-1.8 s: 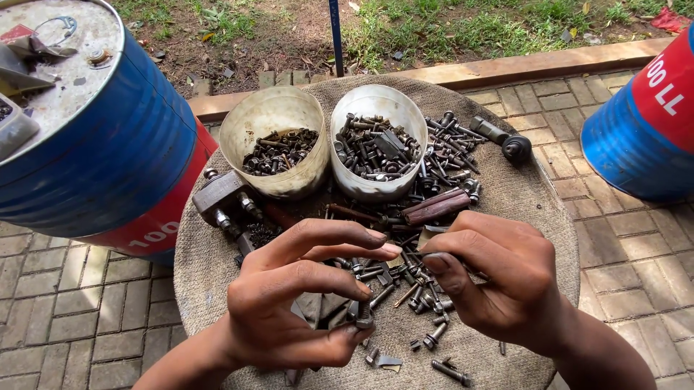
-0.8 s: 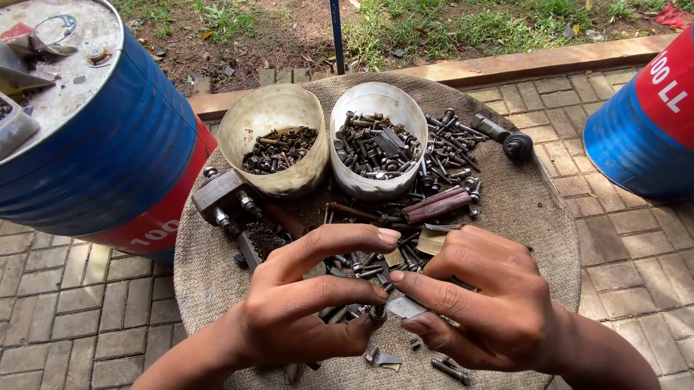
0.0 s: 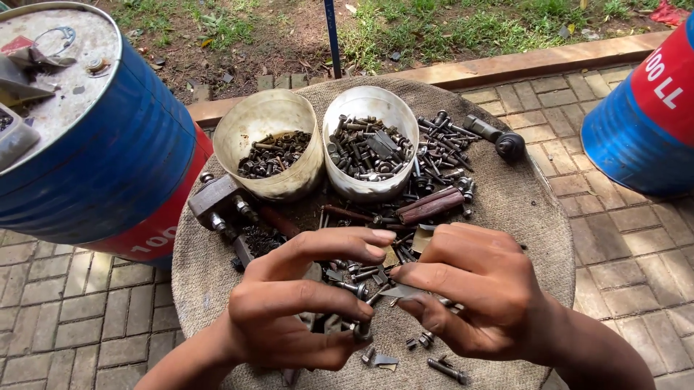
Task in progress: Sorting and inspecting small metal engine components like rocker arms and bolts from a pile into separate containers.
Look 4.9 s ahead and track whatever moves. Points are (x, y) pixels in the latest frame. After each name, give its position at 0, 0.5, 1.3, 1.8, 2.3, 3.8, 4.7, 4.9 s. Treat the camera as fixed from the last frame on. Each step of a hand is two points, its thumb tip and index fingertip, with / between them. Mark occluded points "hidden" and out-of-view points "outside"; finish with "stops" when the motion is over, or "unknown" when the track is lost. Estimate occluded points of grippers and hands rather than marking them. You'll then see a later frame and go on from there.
steel hex-head bolt: (363, 326) (356, 329) (354, 314) (365, 309) (366, 309) (364, 321) (331, 305) (369, 307)
small gray sandpaper piece: (402, 292) (399, 264) (416, 267) (388, 298) (387, 299) (407, 272) (415, 253) (428, 288)
left hand: (366, 338)/(369, 312) (360, 337)/(358, 315) (360, 328)/(355, 294) (364, 311)/(369, 292) (365, 313)/(370, 294) (356, 331)/(361, 306) (327, 330)/(324, 288) (364, 318)/(364, 289)
right hand: (418, 310)/(399, 279) (416, 268)/(405, 262) (423, 288)/(409, 240) (407, 302)/(395, 284) (411, 300)/(391, 284) (408, 275)/(403, 265) (417, 273)/(412, 217) (405, 310)/(390, 268)

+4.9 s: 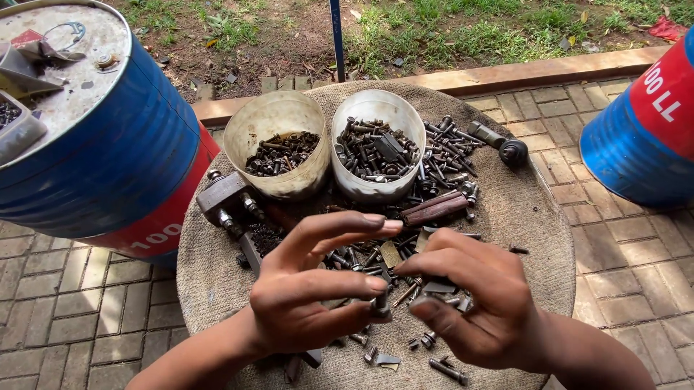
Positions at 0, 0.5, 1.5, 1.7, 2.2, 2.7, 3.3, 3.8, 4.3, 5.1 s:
steel hex-head bolt: (382, 302) (390, 302) (387, 304) (389, 304) (393, 312) (392, 306) (390, 302) (390, 314) (392, 309) (391, 304)
small gray sandpaper piece: (438, 286) (433, 298) (409, 300) (410, 298) (414, 296) (417, 305) (415, 301) (418, 306) stops
left hand: (377, 313)/(377, 285) (386, 305)/(391, 286) (388, 303)/(392, 288) (391, 309)/(393, 287) (391, 318)/(394, 295) (392, 307)/(394, 290) (388, 307)/(393, 289) (386, 317)/(391, 298) (392, 312)/(394, 292) (387, 312)/(390, 287)
right hand: (416, 306)/(400, 266) (396, 315)/(387, 293) (411, 312)/(392, 265) (414, 309)/(395, 266) (422, 301)/(397, 276) (425, 316)/(403, 278) (412, 312)/(400, 266) (426, 315)/(394, 277) (420, 320)/(396, 276) (419, 320)/(401, 272)

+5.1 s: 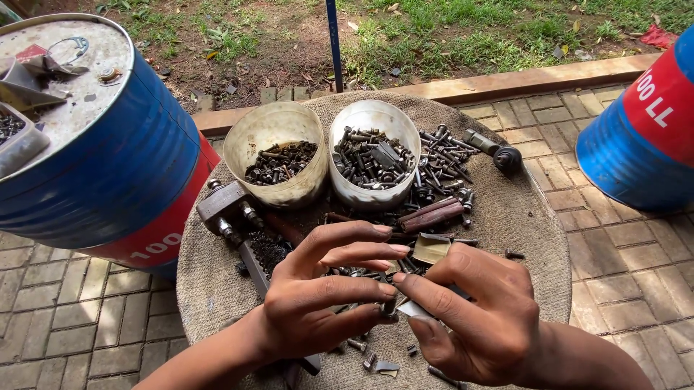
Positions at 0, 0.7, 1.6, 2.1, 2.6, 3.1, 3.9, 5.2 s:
steel hex-head bolt: (388, 308) (386, 312) (370, 317) (377, 311) (385, 313) (384, 330) (384, 308) (383, 308)
small gray sandpaper piece: (415, 311) (419, 293) (413, 264) (419, 286) (407, 310) (410, 320) (406, 307) (404, 303)
left hand: (385, 316)/(388, 291) (383, 324)/(387, 297) (372, 333)/(370, 301) (373, 316)/(375, 295) (379, 317)/(383, 297) (379, 339)/(386, 309) (371, 309)/(386, 287) (377, 312)/(385, 289)
right hand: (416, 323)/(398, 276) (423, 296)/(409, 271) (403, 276)/(409, 233) (428, 295)/(403, 265) (422, 323)/(395, 294) (424, 334)/(401, 304) (419, 312)/(404, 288) (416, 302)/(406, 281)

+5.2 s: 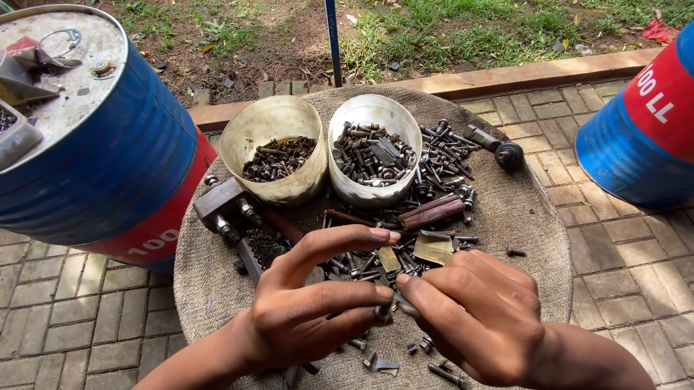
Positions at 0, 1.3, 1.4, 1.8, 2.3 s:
steel hex-head bolt: (385, 311) (380, 312) (381, 315) (387, 328) (389, 339)
small gray sandpaper piece: (406, 304) (416, 306) (414, 307) (411, 316) (410, 326)
left hand: (379, 315)/(387, 291) (378, 318)/(381, 289) (379, 331)/(384, 293) (381, 343)/(392, 307) (387, 353)/(397, 318)
right hand: (418, 304)/(408, 282) (417, 318)/(387, 284) (416, 316)/(388, 289) (411, 319)/(391, 302) (413, 318)/(396, 309)

